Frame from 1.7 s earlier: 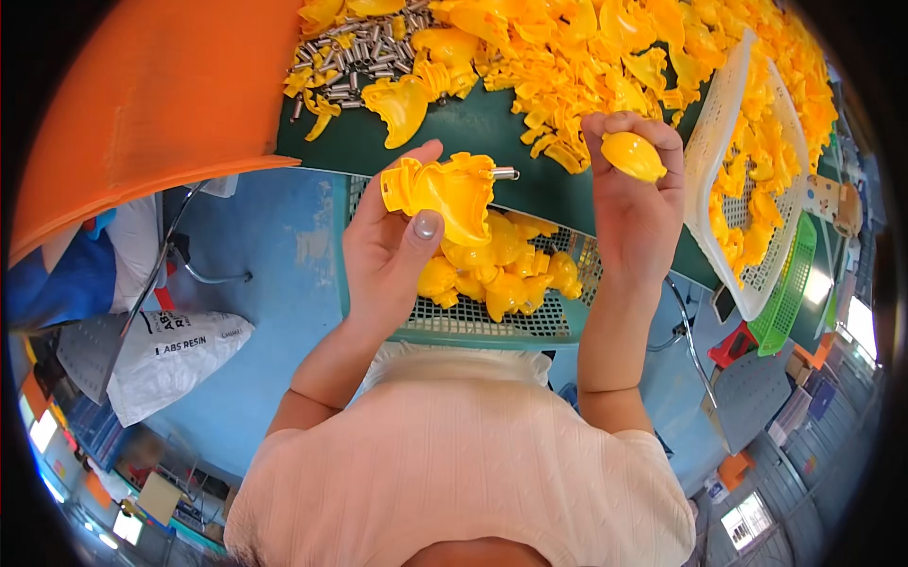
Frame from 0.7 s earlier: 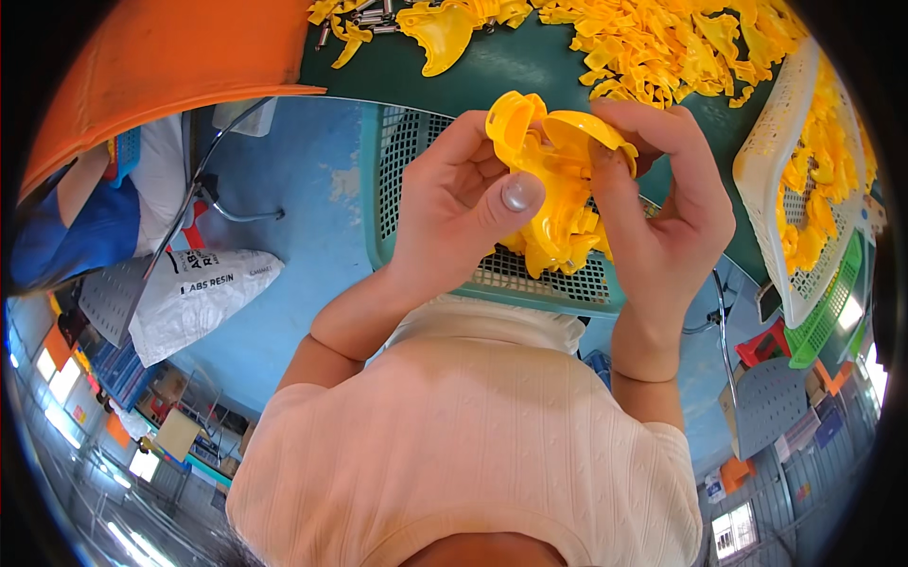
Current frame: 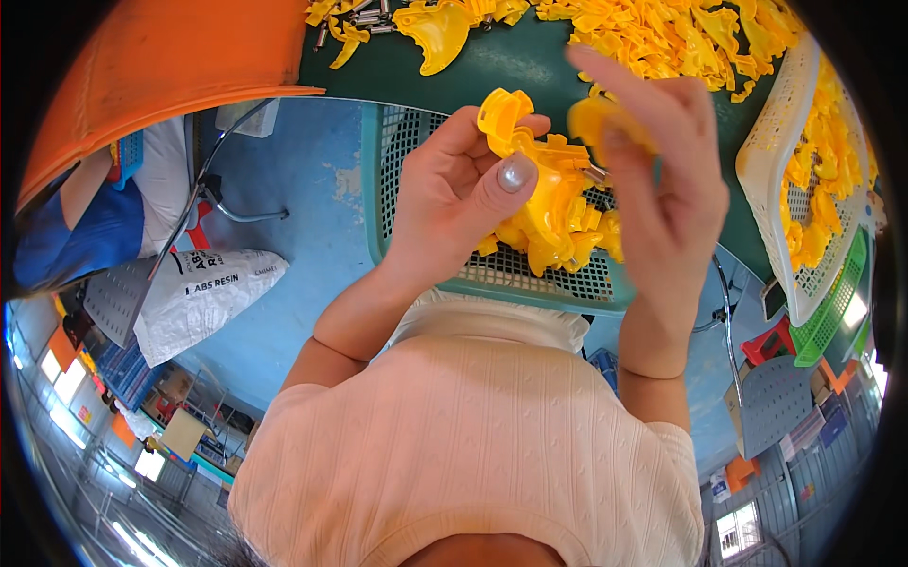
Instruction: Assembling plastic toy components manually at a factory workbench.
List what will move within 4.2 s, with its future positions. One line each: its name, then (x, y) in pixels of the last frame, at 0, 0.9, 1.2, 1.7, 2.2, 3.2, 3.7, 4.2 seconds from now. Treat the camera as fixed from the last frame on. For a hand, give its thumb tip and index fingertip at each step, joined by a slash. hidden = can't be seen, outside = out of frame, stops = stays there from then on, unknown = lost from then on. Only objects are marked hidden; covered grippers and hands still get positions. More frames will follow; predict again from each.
yellow toy body shell with metal spring: (542, 173) (544, 170) (546, 169) (545, 162) (547, 160) (539, 154) (539, 150) (590, 169)
small oval yellow plastic shell: (607, 125) (574, 132) (575, 131) (571, 128) (578, 136) (566, 127) (562, 120) (616, 148)
left hand: (526, 161)/(524, 113) (533, 167)/(535, 121) (531, 165)/(534, 121) (541, 166)/(534, 124) (556, 169)/(547, 113) (515, 124)/(534, 107) (520, 124)/(534, 100) (578, 221)/(571, 130)
right hand: (610, 142)/(585, 103) (584, 140)/(598, 138) (587, 144)/(602, 141) (586, 137)/(601, 135) (588, 148)/(592, 128) (592, 161)/(596, 109) (599, 151)/(590, 116) (617, 181)/(632, 151)

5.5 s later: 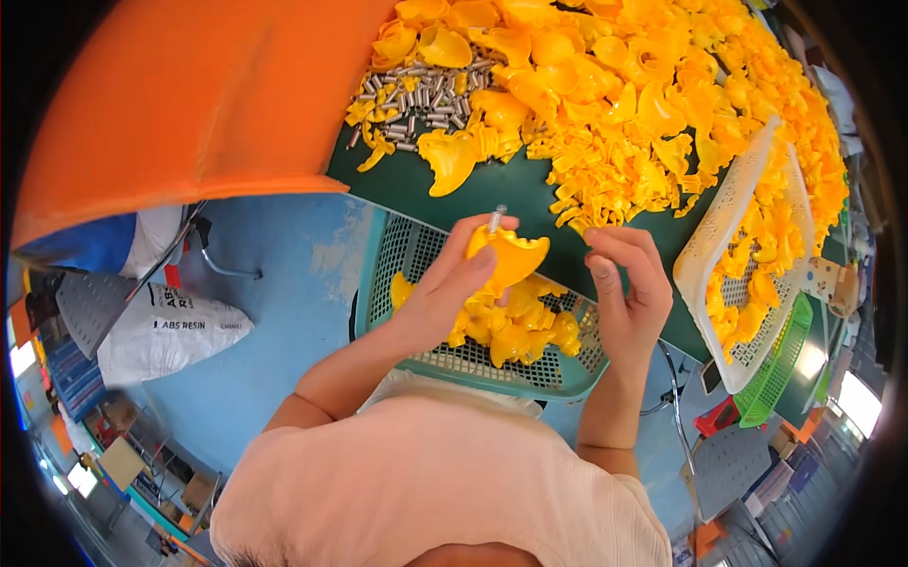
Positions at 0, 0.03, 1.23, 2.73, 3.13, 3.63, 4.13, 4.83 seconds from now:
yellow toy body shell with metal spring: (508, 257) (505, 253) (487, 241) (538, 246) (541, 260) (548, 253) stops
narrow curved yellow plastic piece: hidden hidden hidden (595, 273) (584, 261) stops
left hand: (498, 259)/(516, 230) (487, 251)/(506, 224) (450, 220)/(485, 206) (505, 231)/(531, 194) (544, 256)/(545, 214) (548, 260)/(544, 224) (554, 269)/(542, 220) (552, 275)/(543, 217)
right hand: (585, 261)/(589, 245) (590, 259)/(593, 243) (670, 147)/(678, 131) (595, 277)/(638, 226) (569, 295)/(597, 230) stops

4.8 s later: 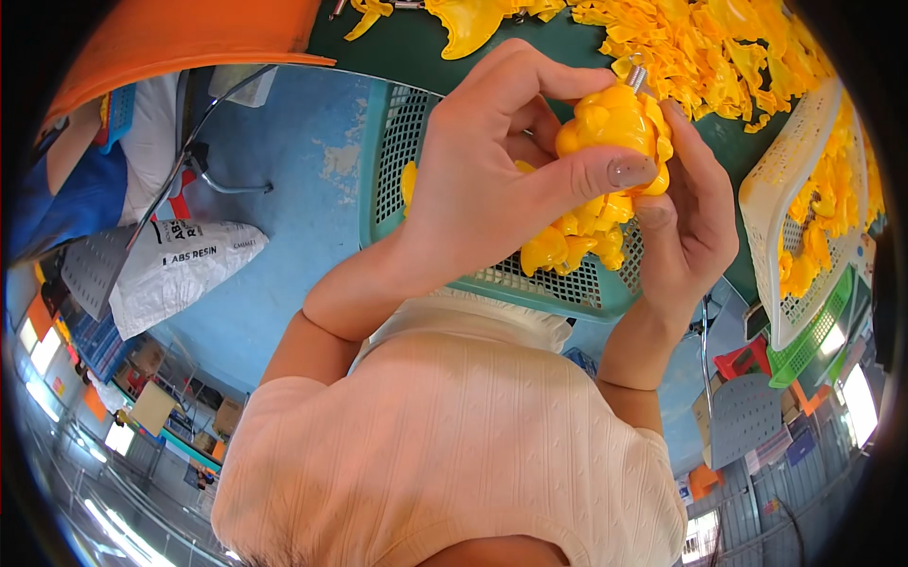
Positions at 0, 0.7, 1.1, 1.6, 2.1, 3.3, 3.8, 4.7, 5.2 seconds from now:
yellow toy body shell with metal spring: (610, 135) (609, 130) (608, 125) (596, 147) (593, 178) (619, 183) (617, 178) (623, 170) (604, 191)
left hand: (616, 167)/(602, 87) (612, 158)/(600, 90) (614, 153)/(596, 86) (632, 215)/(617, 92) (593, 251)/(614, 118) (606, 251)/(624, 165) (608, 252)/(618, 130) (612, 216)/(637, 129) (605, 228)/(614, 142)
right hand: (638, 194)/(669, 119) (635, 186)/(667, 114) (628, 180)/(663, 107) (582, 192)/(652, 126) (640, 213)/(657, 160) (634, 255)/(691, 158) (638, 254)/(699, 143) (602, 244)/(697, 134) (646, 219)/(670, 151)

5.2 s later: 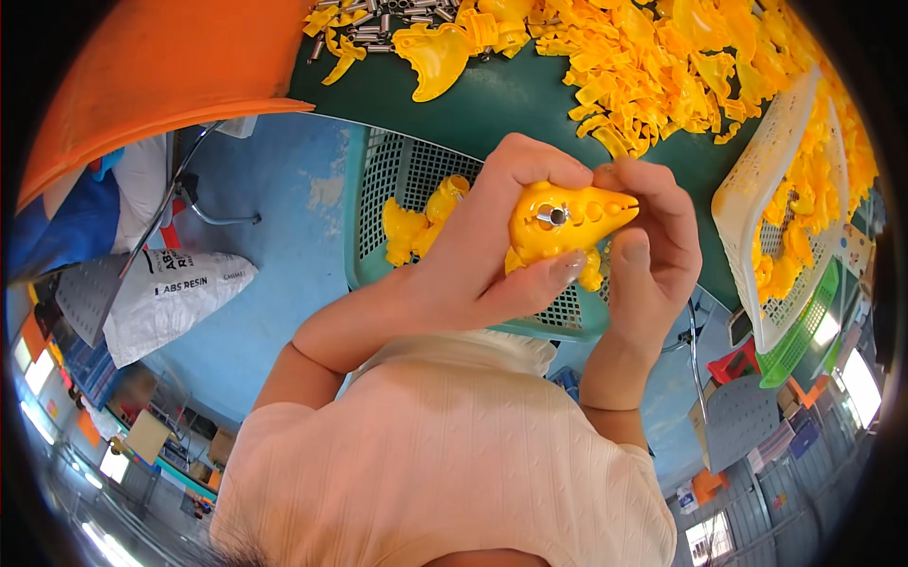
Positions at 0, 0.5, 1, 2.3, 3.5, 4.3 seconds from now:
yellow toy body shell with metal spring: (565, 223) (575, 208) (592, 218) (572, 231) (597, 213) (591, 213)
left hand: (569, 257)/(572, 175) (596, 277)/(591, 157) (586, 254)/(615, 170) (578, 260)/(604, 184) (555, 242)/(578, 159) (579, 280)/(593, 164)
right hand: (607, 246)/(628, 177) (637, 226)/(633, 188) (612, 259)/(632, 193) (596, 256)/(621, 212) (579, 279)/(635, 169) (603, 259)/(629, 154)

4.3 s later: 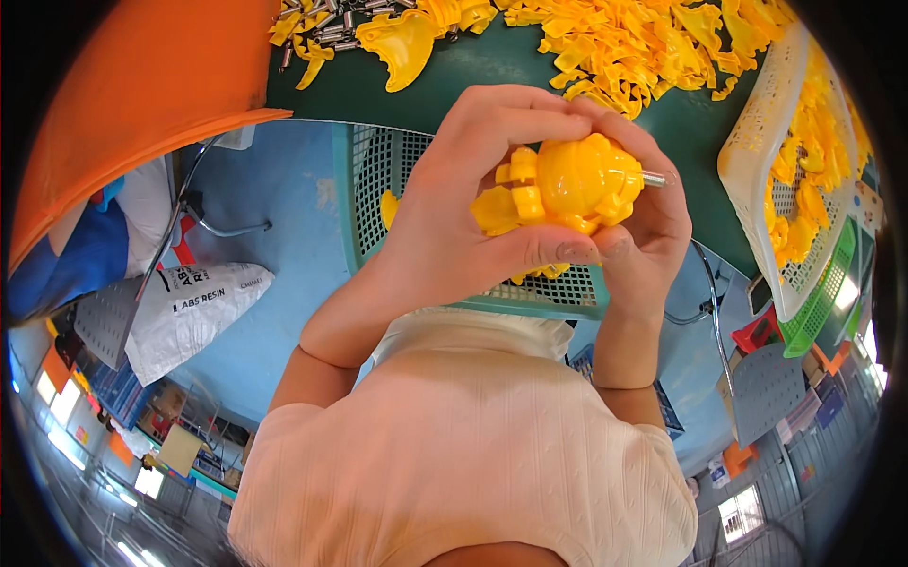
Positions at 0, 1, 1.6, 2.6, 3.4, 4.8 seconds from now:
yellow toy body shell with metal spring: (582, 181) (574, 172) (564, 159) (565, 177) (567, 186) (535, 142)
left hand: (578, 255)/(576, 129) (556, 269)/(543, 85) (574, 262)/(530, 86) (576, 286)/(535, 91) (586, 295)/(558, 112) (563, 192)/(496, 65)
right hand: (599, 231)/(618, 115) (576, 255)/(625, 145) (605, 250)/(611, 182) (616, 254)/(635, 155) (585, 265)/(630, 161) (574, 224)/(607, 146)

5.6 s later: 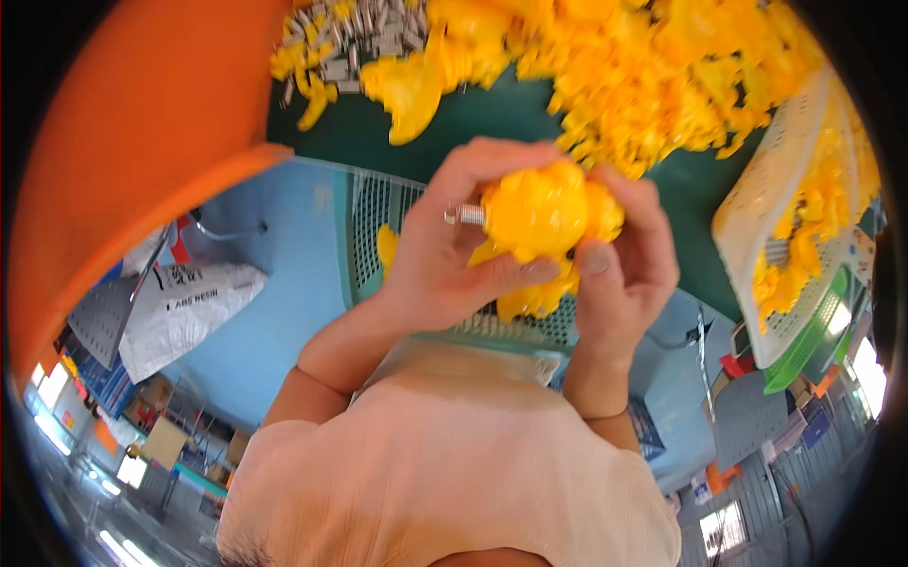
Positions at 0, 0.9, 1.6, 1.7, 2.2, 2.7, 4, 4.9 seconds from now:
yellow toy body shell with metal spring: (546, 210) (520, 326) (561, 201) (559, 214) (550, 224) (586, 215) (565, 243) (574, 221)
left hand: (554, 269)/(545, 148) (558, 374)/(545, 264) (586, 240)/(566, 145) (589, 263)/(568, 158) (588, 270)/(574, 176) (577, 259)/(530, 111) (583, 263)/(550, 195) (594, 300)/(545, 170)
right hand: (591, 249)/(597, 178) (584, 353)/(570, 294) (618, 254)/(626, 186) (624, 243)/(626, 178) (614, 273)/(617, 206) (609, 280)/(646, 225) (630, 326)/(610, 253) (606, 290)/(622, 239)

